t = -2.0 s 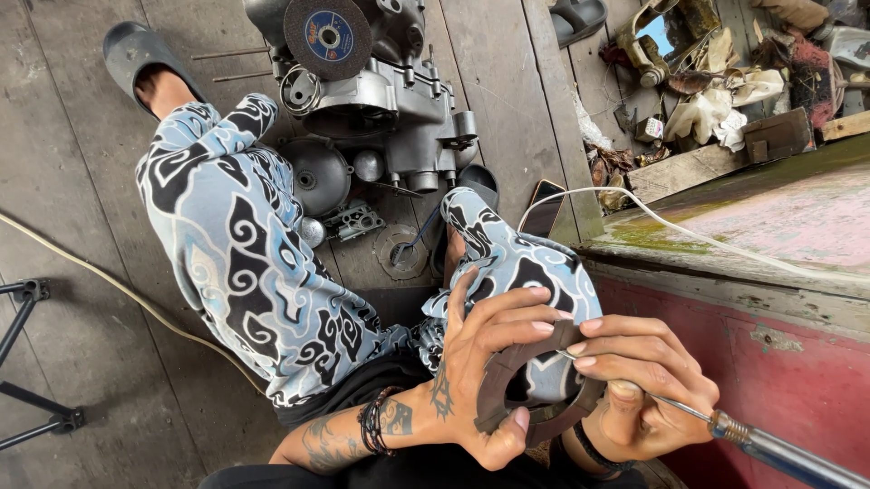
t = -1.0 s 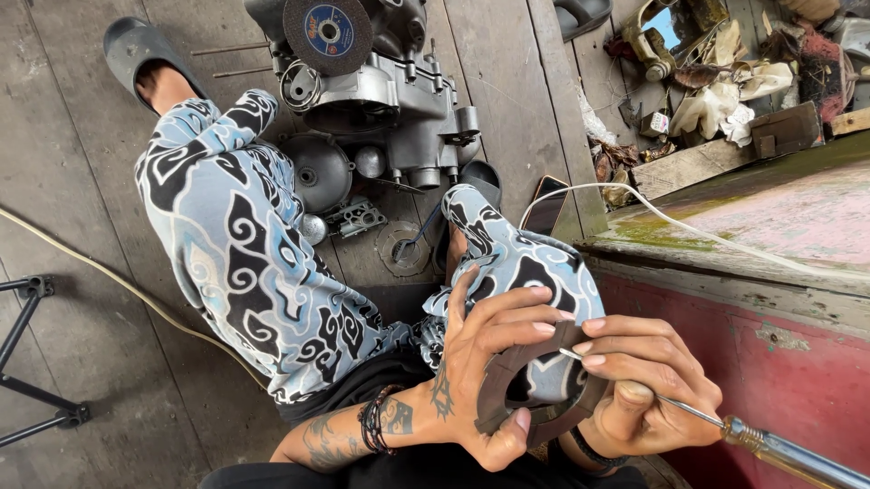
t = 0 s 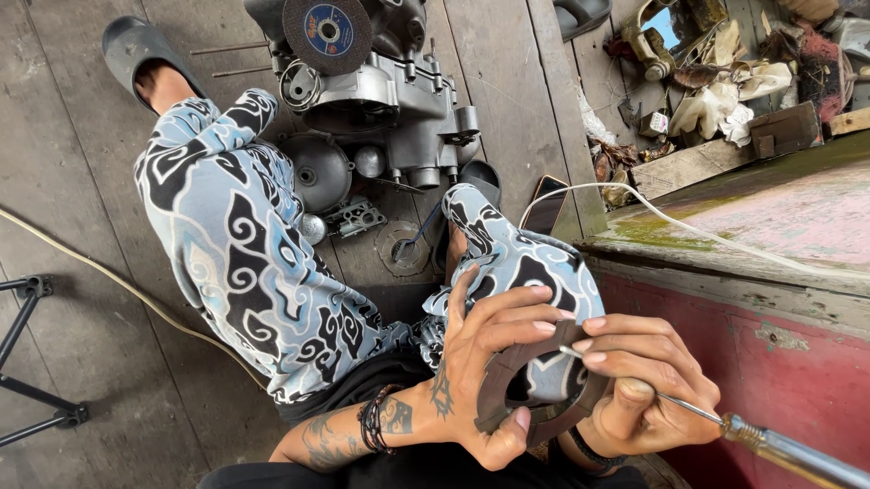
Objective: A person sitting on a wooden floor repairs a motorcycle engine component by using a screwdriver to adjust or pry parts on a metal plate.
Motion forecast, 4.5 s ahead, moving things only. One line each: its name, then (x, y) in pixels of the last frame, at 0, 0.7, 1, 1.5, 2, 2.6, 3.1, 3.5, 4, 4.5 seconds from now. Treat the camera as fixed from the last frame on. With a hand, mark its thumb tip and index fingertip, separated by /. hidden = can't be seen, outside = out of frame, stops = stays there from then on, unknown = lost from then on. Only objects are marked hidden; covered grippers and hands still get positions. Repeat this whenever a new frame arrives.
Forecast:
ring-shaped clutch plate: (544, 383) (542, 383) (541, 383) (543, 382) (545, 383) (428, 312) (255, 214) (228, 157) (239, 150) (238, 151)
flathead screwdriver with blue handle: (720, 422) (719, 422) (719, 422) (723, 422) (736, 407) (784, 434) (505, 176) (377, 172) (352, 251) (324, 256)
left hand: (532, 415)/(546, 332) (532, 417)/(545, 334) (532, 415)/(545, 331) (532, 417)/(547, 332) (533, 416)/(548, 335) (385, 346)/(408, 224) (140, 256)/(255, 15) (62, 126)/outside (102, 141)/(263, 28) (131, 138)/(279, 41)
right hand: (624, 371)/(596, 358) (622, 368)/(596, 357) (623, 368)/(597, 357) (621, 370)/(596, 359) (641, 374)/(606, 363) (657, 359)/(620, 322) (305, 201)/(276, 195) (257, 190)/(233, 181) (312, 245)/(306, 236) (298, 254)/(295, 251)

